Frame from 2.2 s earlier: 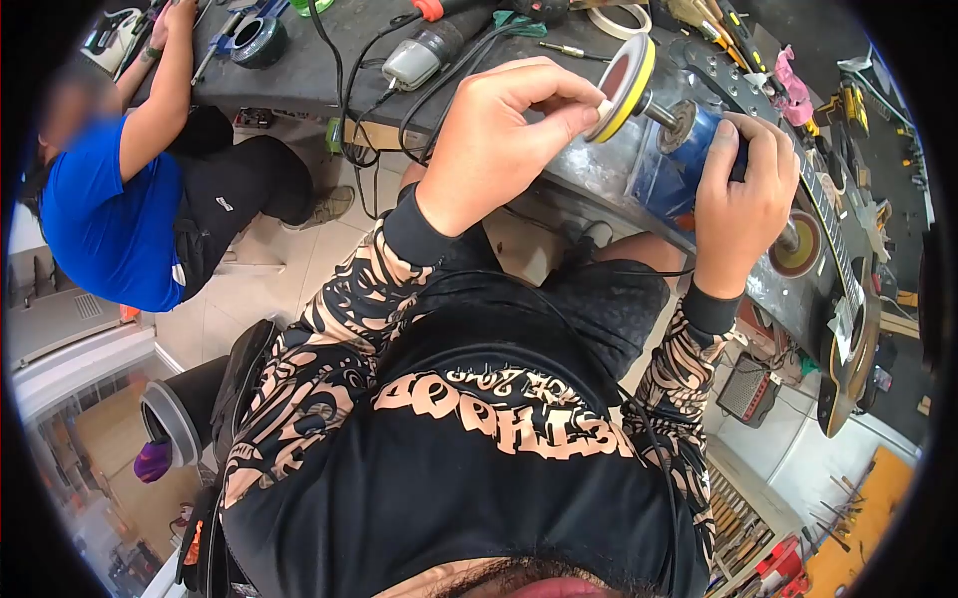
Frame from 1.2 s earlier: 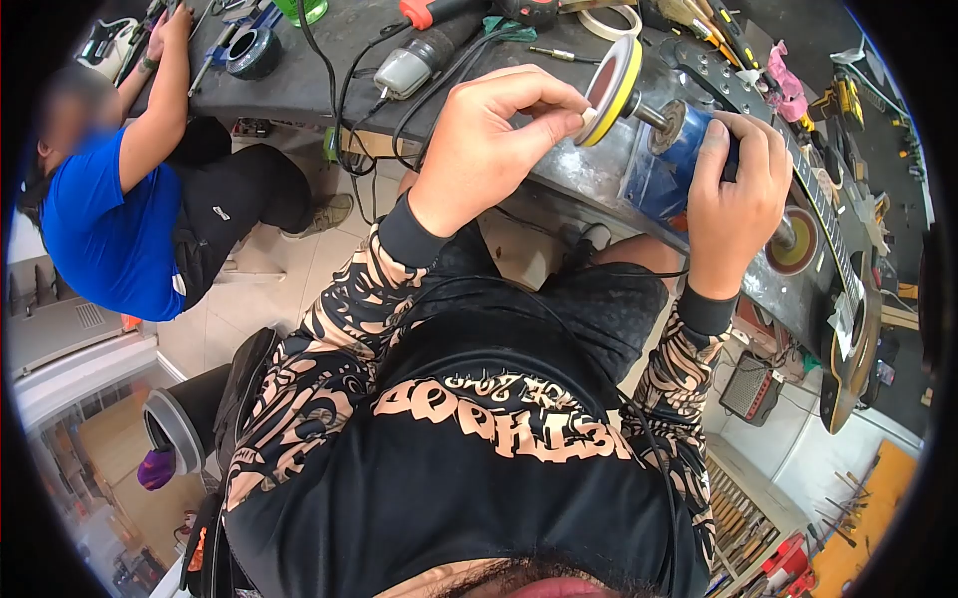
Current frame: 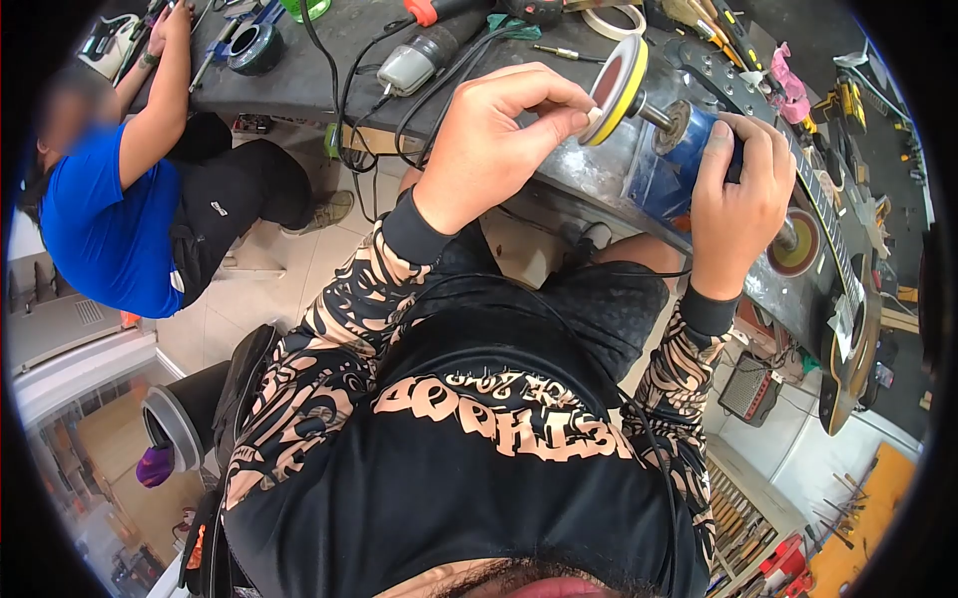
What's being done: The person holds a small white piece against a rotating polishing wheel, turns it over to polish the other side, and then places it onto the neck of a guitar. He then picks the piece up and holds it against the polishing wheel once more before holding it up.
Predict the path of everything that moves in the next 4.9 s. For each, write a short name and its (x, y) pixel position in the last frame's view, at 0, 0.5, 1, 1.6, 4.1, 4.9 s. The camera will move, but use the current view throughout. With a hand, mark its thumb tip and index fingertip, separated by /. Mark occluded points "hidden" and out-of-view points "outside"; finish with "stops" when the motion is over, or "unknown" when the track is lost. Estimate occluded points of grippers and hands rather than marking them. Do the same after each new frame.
small white guitar nut piece: (594, 114) (596, 110) (586, 126) (601, 102) (594, 114) (582, 131)
left hand: (579, 122)/(584, 111) (583, 118)/(586, 107) (572, 131)/(577, 123) (583, 108)/(591, 96) (579, 118)/(586, 107) (567, 134)/(570, 128)

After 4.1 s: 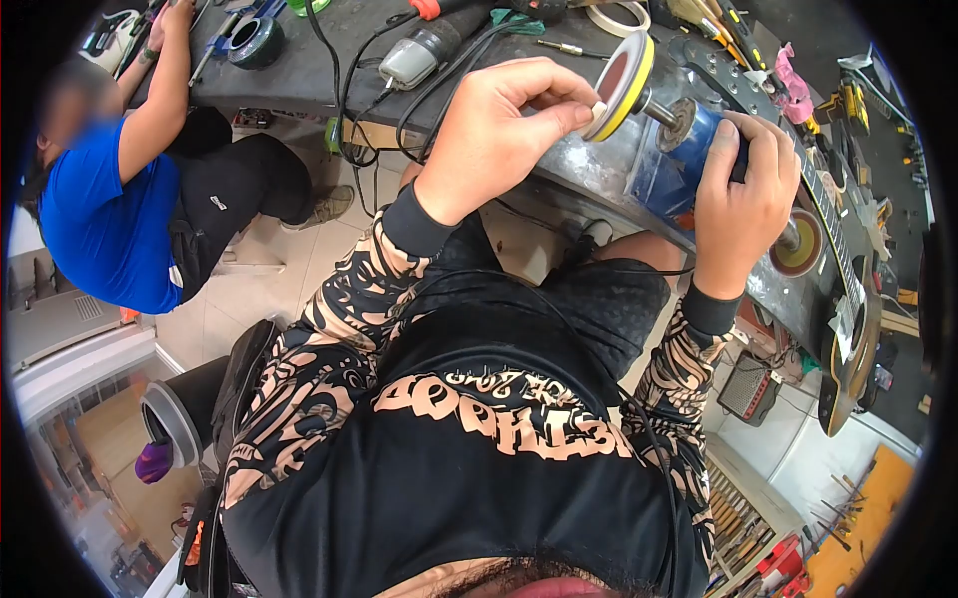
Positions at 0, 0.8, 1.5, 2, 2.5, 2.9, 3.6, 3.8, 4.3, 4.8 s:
small white guitar nut piece: (599, 109) (587, 126) (606, 109) (621, 197) (652, 252) (673, 251) (677, 272) (676, 275) (654, 242) (591, 106)
left hand: (583, 113)/(590, 103) (571, 130)/(574, 124) (587, 119)/(594, 105) (593, 192)/(620, 184) (641, 261)/(666, 231) (649, 224)/(671, 209) (658, 247)/(675, 234) (666, 273)/(677, 226) (624, 242)/(642, 220) (576, 113)/(583, 94)
right hand: (727, 123)/(730, 120) (727, 124)/(731, 120) (729, 125)/(733, 120) (673, 208)/(697, 193) (630, 272)/(671, 254) (653, 279)/(694, 260) (656, 286)/(695, 281) (650, 298)/(691, 293) (626, 263)/(667, 244) (726, 142)/(746, 121)

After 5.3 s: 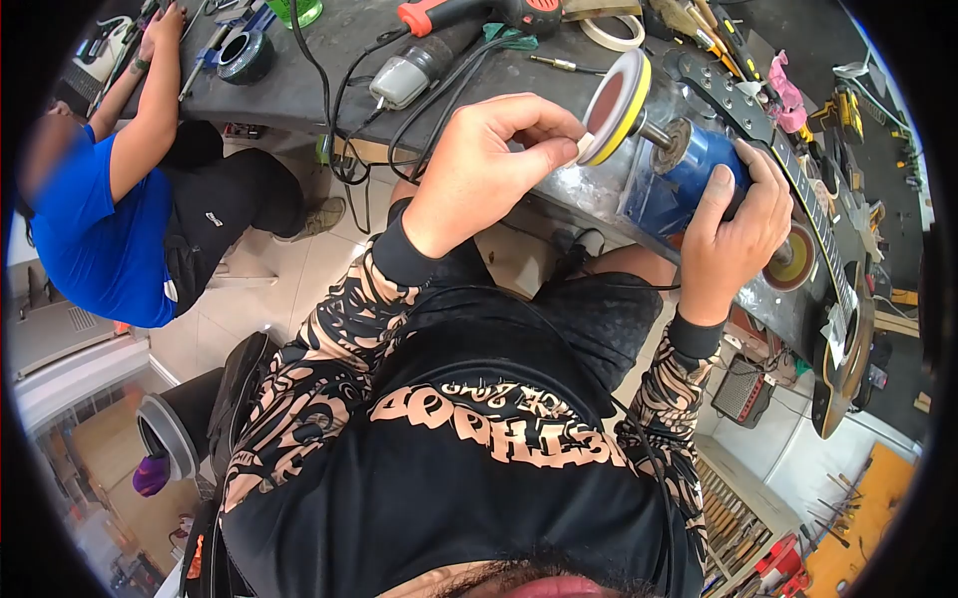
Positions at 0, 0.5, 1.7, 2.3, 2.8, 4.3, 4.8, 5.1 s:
left hand: (567, 152)/(576, 136) (581, 136)/(588, 117) (575, 146)/(583, 129) stops

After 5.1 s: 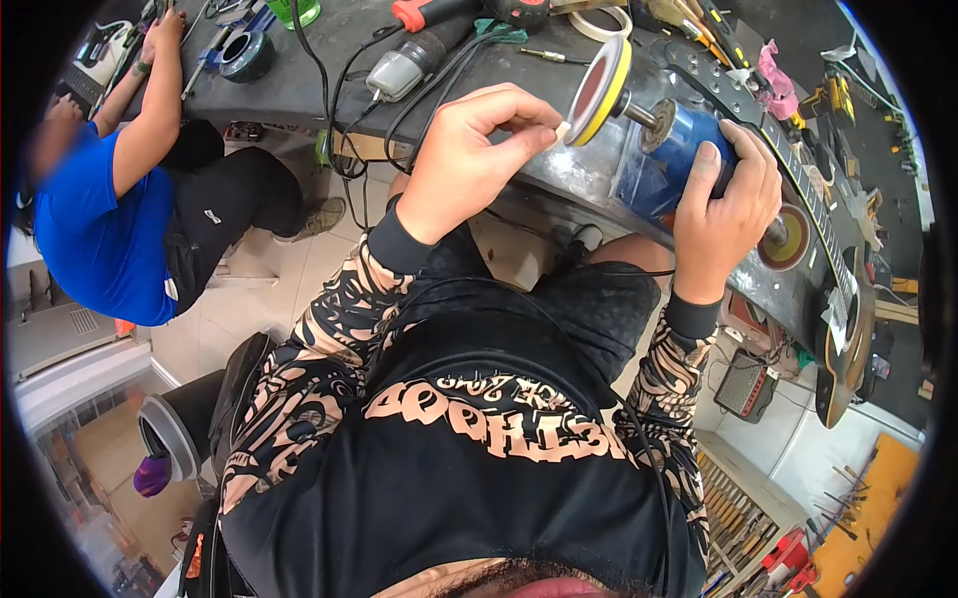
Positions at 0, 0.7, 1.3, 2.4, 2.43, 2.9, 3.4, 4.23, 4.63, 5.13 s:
small white guitar nut piece: (563, 130) (584, 214) (597, 249) (607, 267) (607, 262) (577, 94) (584, 105) (577, 118) stops
left hand: (549, 139)/(555, 128) (564, 206)/(579, 161) (575, 230)/(590, 218) (593, 264)/(606, 251) (590, 256)/(602, 242) (562, 106)/(566, 83) (567, 113)/(575, 97) (559, 127)/(566, 117) stops
right hand: (703, 143)/(724, 124) (580, 247)/(613, 200) (591, 265)/(613, 241) (583, 263)/(614, 249) (583, 258)/(612, 242) (709, 142)/(728, 123) stops

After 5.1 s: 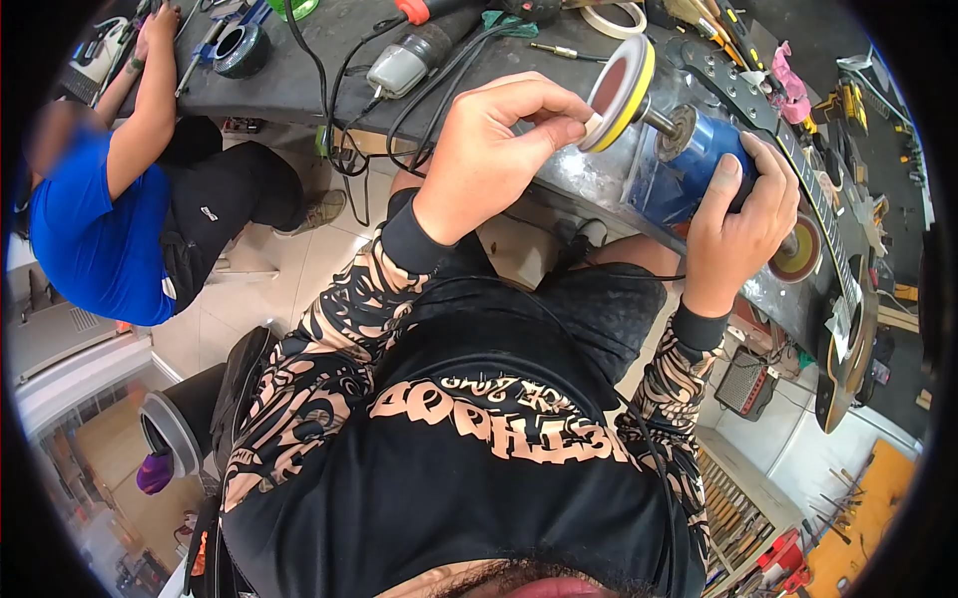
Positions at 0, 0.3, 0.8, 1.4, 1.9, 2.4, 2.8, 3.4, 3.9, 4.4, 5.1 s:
small white guitar nut piece: (593, 124) (586, 130) (593, 123) (588, 99) (619, 228) (651, 267) (646, 273) (643, 286) (627, 284) (626, 294) (620, 264)
left hand: (573, 130)/(582, 120) (568, 135)/(576, 127) (574, 128)/(582, 120) (577, 101)/(592, 53) (587, 208)/(624, 193) (634, 273)/(643, 224) (635, 281)/(652, 248) (633, 288)/(658, 280) (613, 285)/(631, 276) (605, 289)/(627, 278) (588, 284)/(608, 244)
right hand: (727, 155)/(745, 136) (727, 154)/(745, 136) (727, 155)/(746, 137) (727, 156)/(748, 139) (615, 258)/(648, 224) (654, 288)/(674, 273) (633, 279)/(646, 260) (627, 269)/(638, 255) (624, 274)/(644, 260) (632, 291)/(659, 286) (633, 275)/(632, 270)

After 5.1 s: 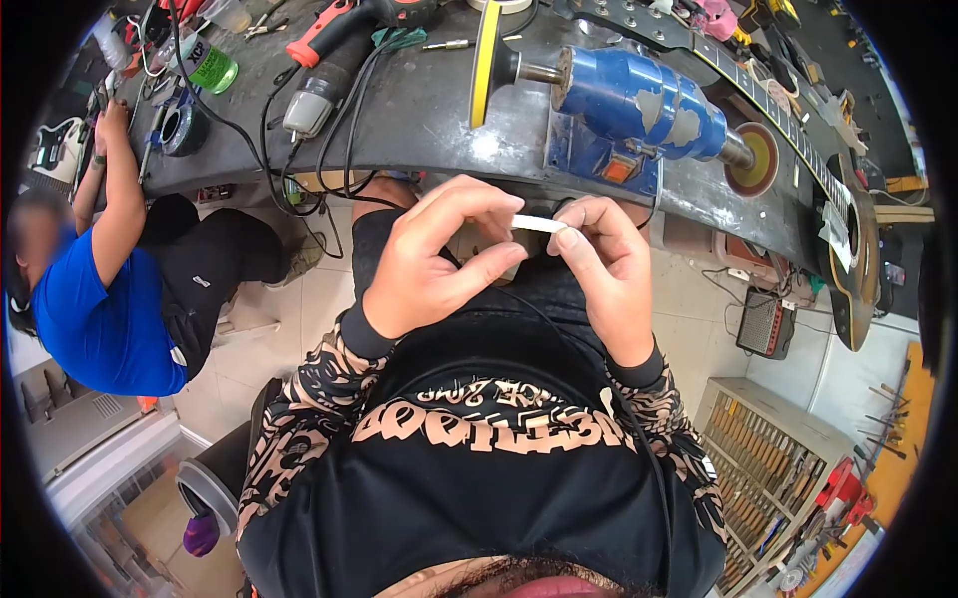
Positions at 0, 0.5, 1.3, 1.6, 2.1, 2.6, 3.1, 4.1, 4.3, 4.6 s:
small white guitar nut piece: (539, 224) (525, 232) (523, 239) (519, 241) (419, 131) (421, 129) (421, 128) (485, 193) (460, 153) (453, 98)
left hand: (512, 254)/(514, 207) (515, 249)/(513, 221) (512, 259)/(506, 229) (510, 255)/(502, 231) (414, 139)/(408, 124) (413, 134)/(413, 98) (412, 135)/(415, 112) (475, 214)/(457, 195) (453, 169)/(444, 150) (442, 113)/(443, 92)
right hand: (557, 232)/(558, 228) (545, 241)/(550, 233) (540, 253)/(551, 232) (534, 260)/(544, 230) (624, 177)/(657, 166) (616, 178)/(658, 158) (614, 183)/(657, 162) (491, 227)/(500, 213) (567, 186)/(582, 161) (603, 126)/(655, 68)

